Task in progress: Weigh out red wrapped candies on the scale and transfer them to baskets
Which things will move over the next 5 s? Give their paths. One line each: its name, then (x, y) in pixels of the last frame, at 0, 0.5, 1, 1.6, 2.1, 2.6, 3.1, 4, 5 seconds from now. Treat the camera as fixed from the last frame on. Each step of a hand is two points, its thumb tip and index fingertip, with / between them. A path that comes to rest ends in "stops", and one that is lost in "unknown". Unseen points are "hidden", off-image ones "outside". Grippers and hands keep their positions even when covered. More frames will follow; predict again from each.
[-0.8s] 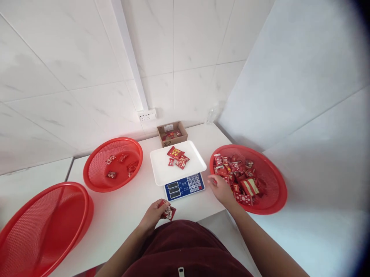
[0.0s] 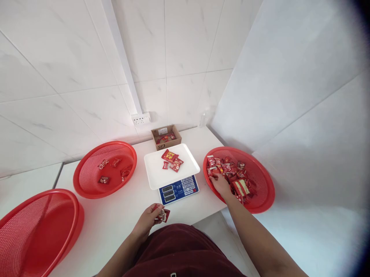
dark red and white candy: (163, 215) (161, 216) (161, 200) (170, 175) stops
left hand: (164, 205)/(164, 209) (161, 205)/(161, 210) (163, 197)/(161, 195) (168, 173)/(164, 163) (174, 172)/(172, 160) (153, 193)/(153, 189) (158, 202)/(159, 205) (159, 202)/(159, 201) (105, 188)/(82, 186)
right hand: (211, 176)/(211, 176) (221, 177)/(219, 177) (214, 179)/(214, 179) (213, 181)/(213, 180) (213, 181)/(213, 180) (215, 181)/(215, 180) (227, 181)/(229, 181) (219, 181)/(223, 172) (208, 186)/(209, 179)

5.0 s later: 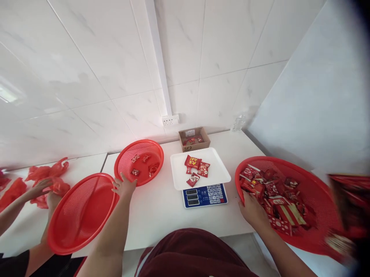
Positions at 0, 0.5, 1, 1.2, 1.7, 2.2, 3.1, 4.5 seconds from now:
red plastic basket: (139, 162) (144, 197) (93, 231) (77, 215) (118, 194) stops
red plastic basket: (83, 213) (83, 201) (127, 163) (133, 165) (139, 163) stops
dark red and white candy: (193, 180) (193, 180) (193, 180) (193, 180) (193, 180) (192, 175) (154, 165) (154, 165)
large red and yellow candy packet: (193, 162) (193, 162) (193, 162) (193, 162) (193, 162) (193, 162) (193, 162) (183, 164)
red patterned candy packet: (203, 169) (203, 169) (203, 169) (203, 169) (203, 169) (203, 169) (203, 170) (135, 163)
small red and white candy: (189, 171) (189, 171) (189, 171) (189, 171) (189, 171) (183, 170) (173, 169) (158, 168)
left hand: (136, 179)/(120, 174) (121, 191)/(113, 177) (111, 190)/(122, 185) (116, 184)/(121, 175) (164, 173)/(163, 168) (191, 180)/(195, 174) (173, 171)/(176, 167) (156, 183)/(157, 180)
right hand: (240, 199)/(241, 191) (240, 200)/(240, 192) (241, 200)/(242, 193) (241, 200)/(242, 193) (241, 200)/(242, 193) (241, 200)/(241, 191) (201, 172)/(203, 164) (180, 167)/(183, 162)

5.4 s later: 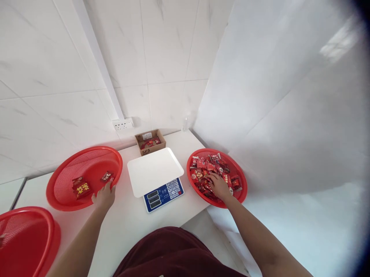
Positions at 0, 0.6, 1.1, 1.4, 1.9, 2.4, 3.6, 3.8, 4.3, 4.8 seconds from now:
red candy with white lettering: hidden (176, 188) (164, 171) (157, 176) stops
red and gold candy: hidden (172, 195) (150, 199) (146, 205) (150, 209) (149, 211) (150, 211) (150, 213) (142, 218) (148, 187)
dark red candy with white print: hidden hidden hidden hidden hidden hidden hidden (218, 164) (167, 169) (165, 169)
left hand: (113, 185)/(110, 183) (169, 193)/(166, 184) (149, 195)/(148, 194) (146, 201)/(145, 200) (150, 202)/(149, 202) (149, 205)/(148, 204) (149, 206)/(149, 206) (149, 206)/(148, 208) (140, 212)/(138, 213) (145, 187)/(141, 186)
right hand: (211, 182)/(206, 176) (172, 192)/(171, 191) (168, 176)/(170, 165) (217, 172)/(223, 166) (226, 181)/(230, 174) unknown

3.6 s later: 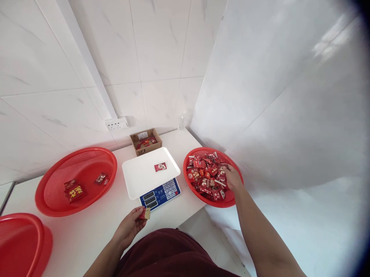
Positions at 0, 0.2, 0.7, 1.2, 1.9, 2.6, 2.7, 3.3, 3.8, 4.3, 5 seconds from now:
red and gold candy: (145, 213) (145, 215) (138, 220) (143, 189) (146, 169) stops
dark red candy with white print: hidden (214, 163) (163, 169) stops
dark red and yellow candy: hidden hidden hidden hidden hidden hidden hidden (190, 164) (135, 176) stops
left hand: (144, 208)/(143, 208) (144, 209)/(143, 211) (134, 215)/(133, 217) (139, 190)/(135, 188) (143, 209)/(142, 207) (141, 212)/(140, 209) (141, 212)/(140, 210) (139, 214)/(138, 212) (132, 220)/(131, 217) (132, 221)/(131, 219) (98, 198)/(83, 192)
right hand: (221, 166)/(221, 165) (210, 162)/(210, 160) (166, 163)/(167, 162) (192, 171)/(191, 171) (196, 176)/(200, 168) (197, 173)/(198, 173) (194, 174)/(197, 173) (188, 166)/(191, 164) (154, 168)/(155, 162) (178, 173)/(177, 168) (189, 185)/(188, 181)

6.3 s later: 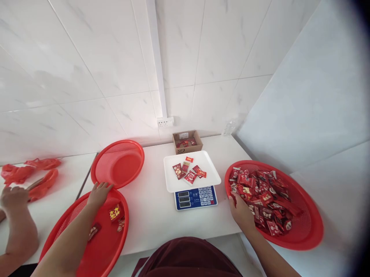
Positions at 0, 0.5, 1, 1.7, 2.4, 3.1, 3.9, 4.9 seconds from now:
red plastic basket: (118, 164) (125, 166) (134, 169) stops
red plastic basket: (87, 235) (71, 235) stops
red candy with white lettering: (191, 177) (191, 177) (191, 177) (191, 177) (168, 168) (139, 164) stops
dark red candy with white print: (198, 171) (198, 171) (198, 171) (198, 171) (198, 171) (199, 170) (142, 172) (142, 172)
dark red and yellow candy: (178, 172) (178, 172) (178, 170) (147, 166) (126, 186) stops
small orange-red candy: (189, 159) (189, 159) (189, 159) (189, 159) (189, 159) (189, 159) (189, 160) (151, 172)
small orange-red candy: (203, 175) (203, 175) (203, 175) (203, 175) (203, 175) (201, 171) (149, 168) (149, 168)
left hand: (102, 193)/(113, 185) (138, 184)/(140, 178) (180, 182)/(181, 168) (154, 170)/(154, 164) (170, 177)/(172, 172) (150, 191)/(152, 185) (149, 191)/(153, 185) (150, 185)/(151, 180)
right hand: (230, 197)/(229, 193) (230, 197)/(229, 193) (230, 197)/(230, 193) (230, 197)/(230, 193) (218, 191)/(219, 184) (198, 172)/(199, 168) (190, 168)/(188, 167) (171, 163)/(175, 152)

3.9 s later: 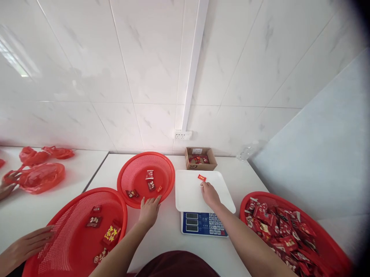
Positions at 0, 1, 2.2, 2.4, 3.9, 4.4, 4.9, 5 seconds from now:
small orange-red candy: (202, 178) (162, 183) stops
handful of red candies: hidden hidden (223, 219) (202, 221) (194, 229) (195, 231) stops
red candy with pale label: hidden hidden (227, 207) (212, 207) (206, 192) stops
bright red candy: hidden hidden hidden hidden hidden hidden (278, 239) (272, 233)
left hand: (157, 203)/(161, 196) (159, 197)/(160, 190) (230, 223)/(220, 207) (211, 218)/(209, 213) (195, 218)/(198, 225) (196, 218)/(200, 227) stops
right hand: (203, 187)/(200, 185) (188, 179)/(191, 167) (227, 204)/(225, 203) (212, 207)/(210, 209) (310, 271)/(292, 242) (274, 251)/(279, 240) (279, 235)/(274, 237) (268, 232)/(274, 232)

